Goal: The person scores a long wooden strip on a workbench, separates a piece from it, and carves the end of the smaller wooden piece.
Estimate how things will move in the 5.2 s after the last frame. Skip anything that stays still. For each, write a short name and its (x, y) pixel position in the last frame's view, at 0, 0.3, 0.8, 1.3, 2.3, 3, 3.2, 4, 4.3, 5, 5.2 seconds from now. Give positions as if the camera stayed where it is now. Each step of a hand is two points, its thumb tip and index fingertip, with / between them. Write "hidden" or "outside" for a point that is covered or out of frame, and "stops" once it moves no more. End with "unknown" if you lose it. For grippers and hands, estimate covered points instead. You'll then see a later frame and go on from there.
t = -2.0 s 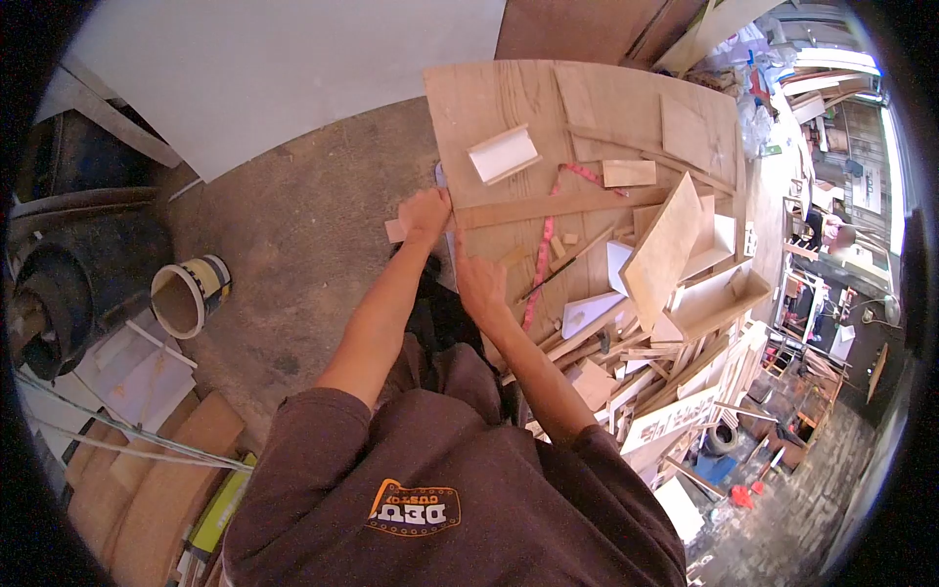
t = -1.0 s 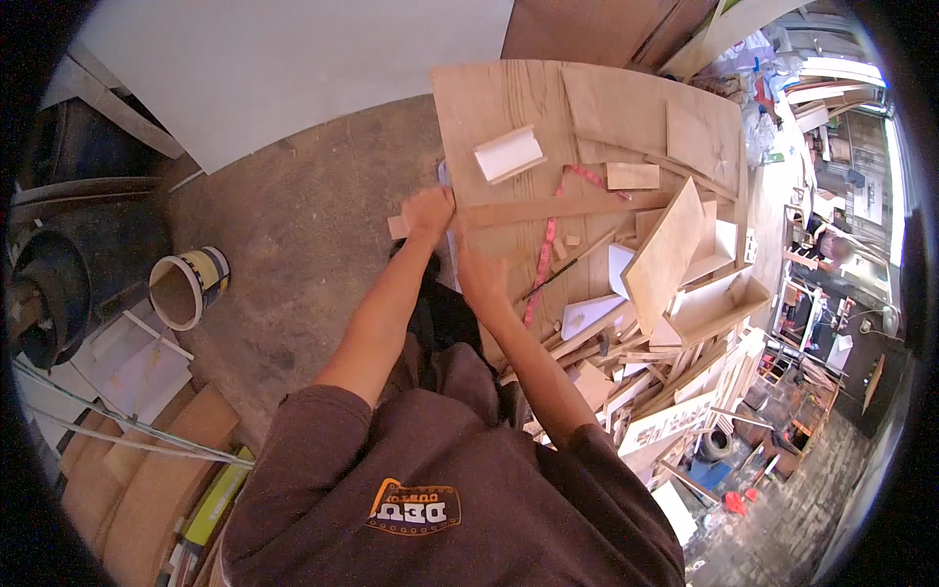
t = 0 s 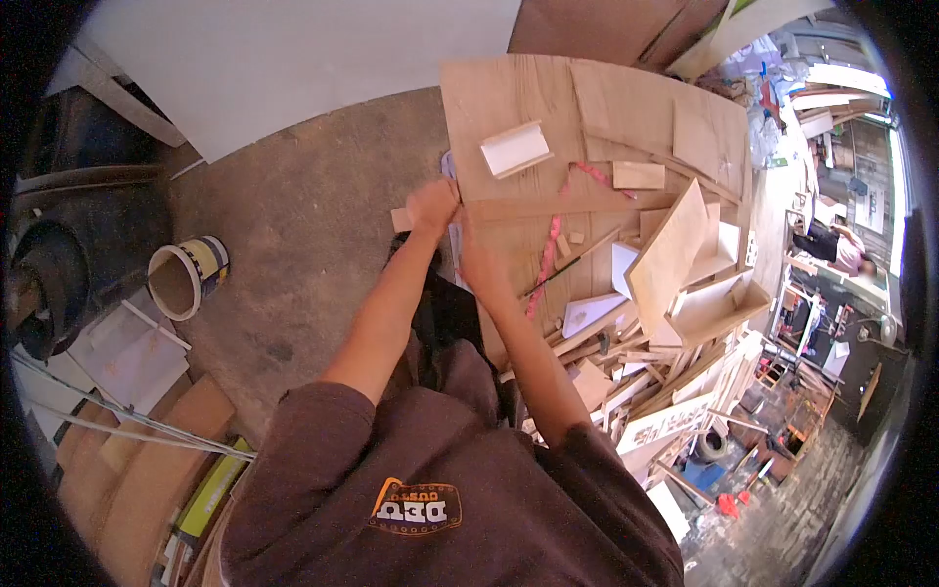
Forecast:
thin metal carving tool: (462, 210) (461, 203) (455, 189) (457, 193) (462, 202) (468, 216) (476, 224) (459, 192) (464, 213) (468, 223) (462, 210)
right hand: (466, 249)/(474, 209) (467, 249)/(474, 213) (462, 236)/(466, 206) (464, 238)/(466, 222) (468, 217)/(465, 193) (484, 247)/(475, 211) (495, 259)/(485, 220) (466, 211)/(457, 188) (480, 247)/(477, 216) (484, 257)/(480, 223) (472, 247)/(471, 221)

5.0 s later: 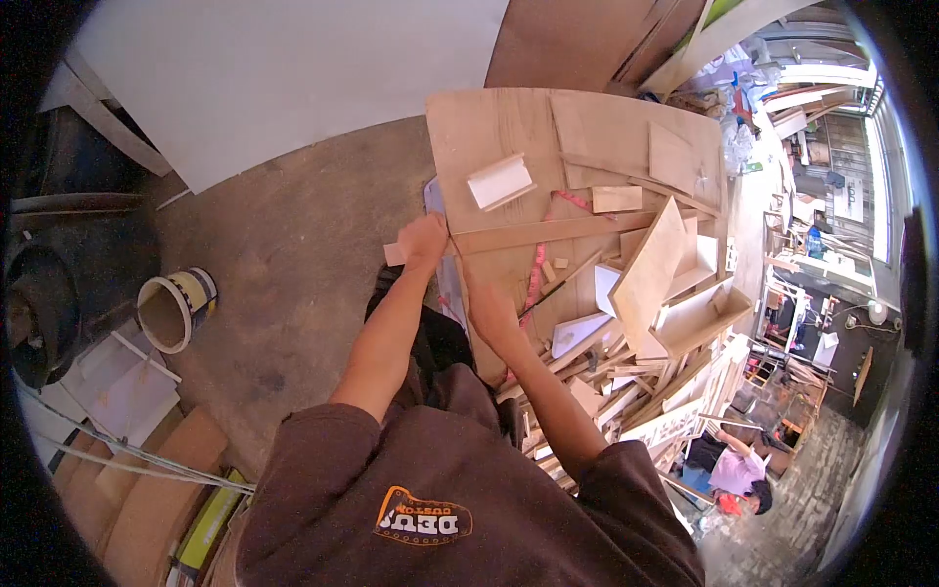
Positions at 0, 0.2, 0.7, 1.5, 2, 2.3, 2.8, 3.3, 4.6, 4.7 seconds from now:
thin metal carving tool: (459, 257) (452, 243) (453, 243) (457, 250) (457, 250) (448, 228) (463, 259) (455, 248) (458, 268) (460, 268)
left hand: (439, 214)/(435, 229) (436, 216)/(431, 232) (440, 215)/(435, 226) (437, 213)/(432, 228) (438, 215)/(433, 230) (434, 213)/(430, 228) (438, 215)/(432, 229) (439, 215)/(435, 227) (427, 255)/(420, 251) (428, 251)/(423, 248)
right hand: (476, 288)/(471, 256) (462, 278)/(460, 254) (466, 280)/(462, 252) (474, 291)/(469, 269) (473, 290)/(469, 258) (457, 252)/(452, 228) (480, 300)/(478, 267) (465, 281)/(464, 259) (463, 297)/(466, 296) (470, 293)/(472, 297)

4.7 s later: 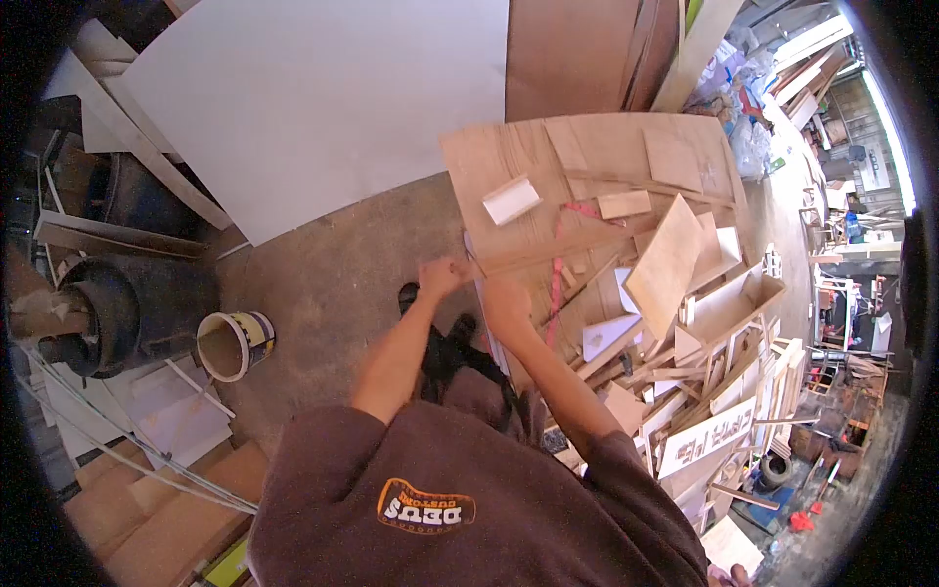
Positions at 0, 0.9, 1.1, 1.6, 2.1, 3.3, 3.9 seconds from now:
right hand: (489, 289)/(491, 294) (486, 277)/(491, 282) (496, 286)/(500, 290) (503, 296)/(507, 296) (491, 294)/(495, 290) (506, 308)/(508, 305) (485, 280)/(485, 278)

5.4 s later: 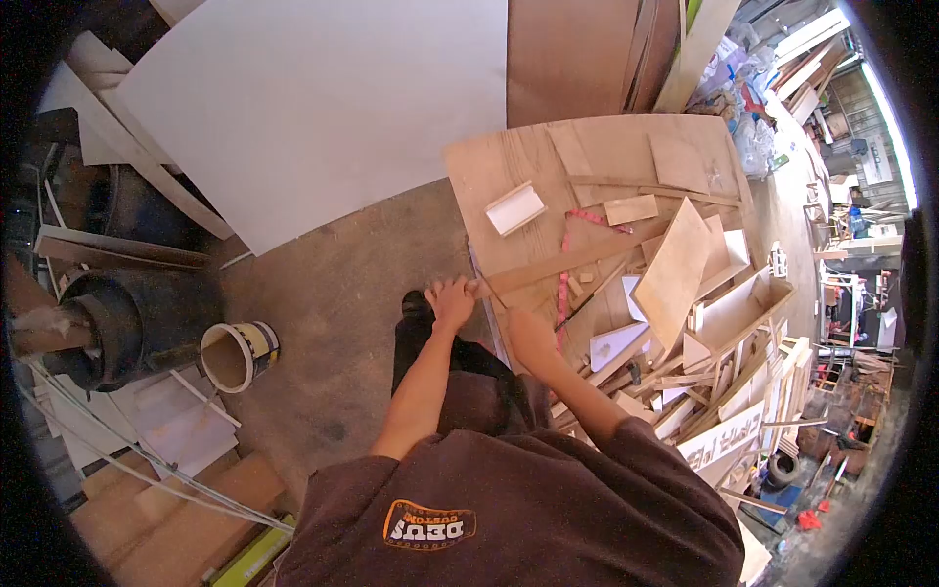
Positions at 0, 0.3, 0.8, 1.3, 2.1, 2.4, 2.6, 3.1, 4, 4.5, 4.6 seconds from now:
thin metal carving tool: (496, 296) (480, 274) (482, 278) (483, 277) (483, 280) (497, 302) (480, 274) (479, 274) (489, 286) (487, 292) (478, 274)
right hand: (510, 316)/(510, 311) (486, 294)/(487, 292) (494, 301)/(496, 297) (492, 301)/(493, 299) (500, 299)/(500, 295) (516, 335)/(517, 332) (490, 299)/(491, 298) (497, 297)/(498, 295) (506, 317)/(507, 316) (496, 314)/(501, 312) (487, 297)/(491, 295)

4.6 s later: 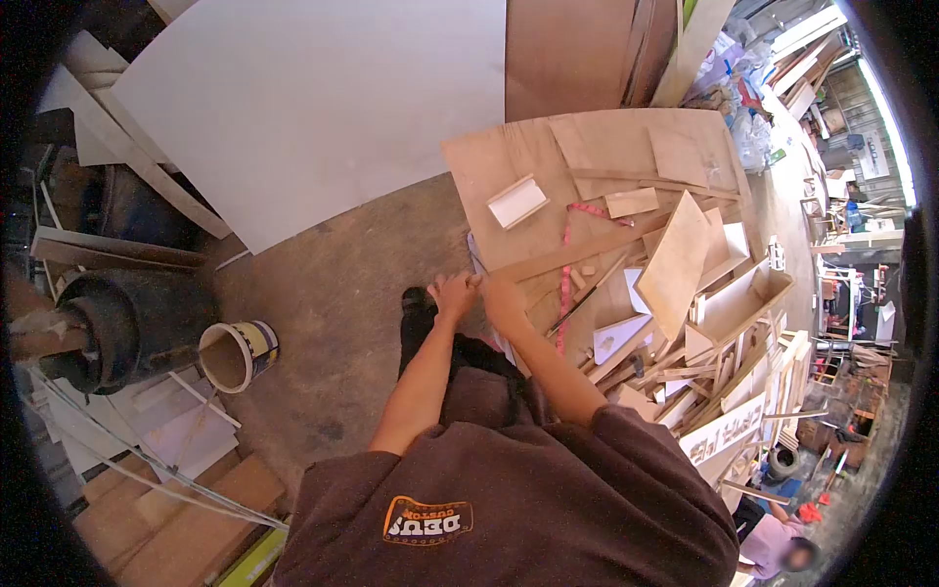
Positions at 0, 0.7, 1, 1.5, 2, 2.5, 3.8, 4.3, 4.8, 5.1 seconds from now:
thin metal carving tool: (481, 267) (504, 301) (508, 294) (510, 297) (502, 291) (500, 289) (487, 275) stops
right hand: (491, 290)/(494, 289) (525, 337)/(525, 336) (534, 322)/(532, 318) (535, 321)/(534, 318) (524, 317)/(525, 316) (522, 320)/(523, 317) (502, 295)/(503, 288) stops

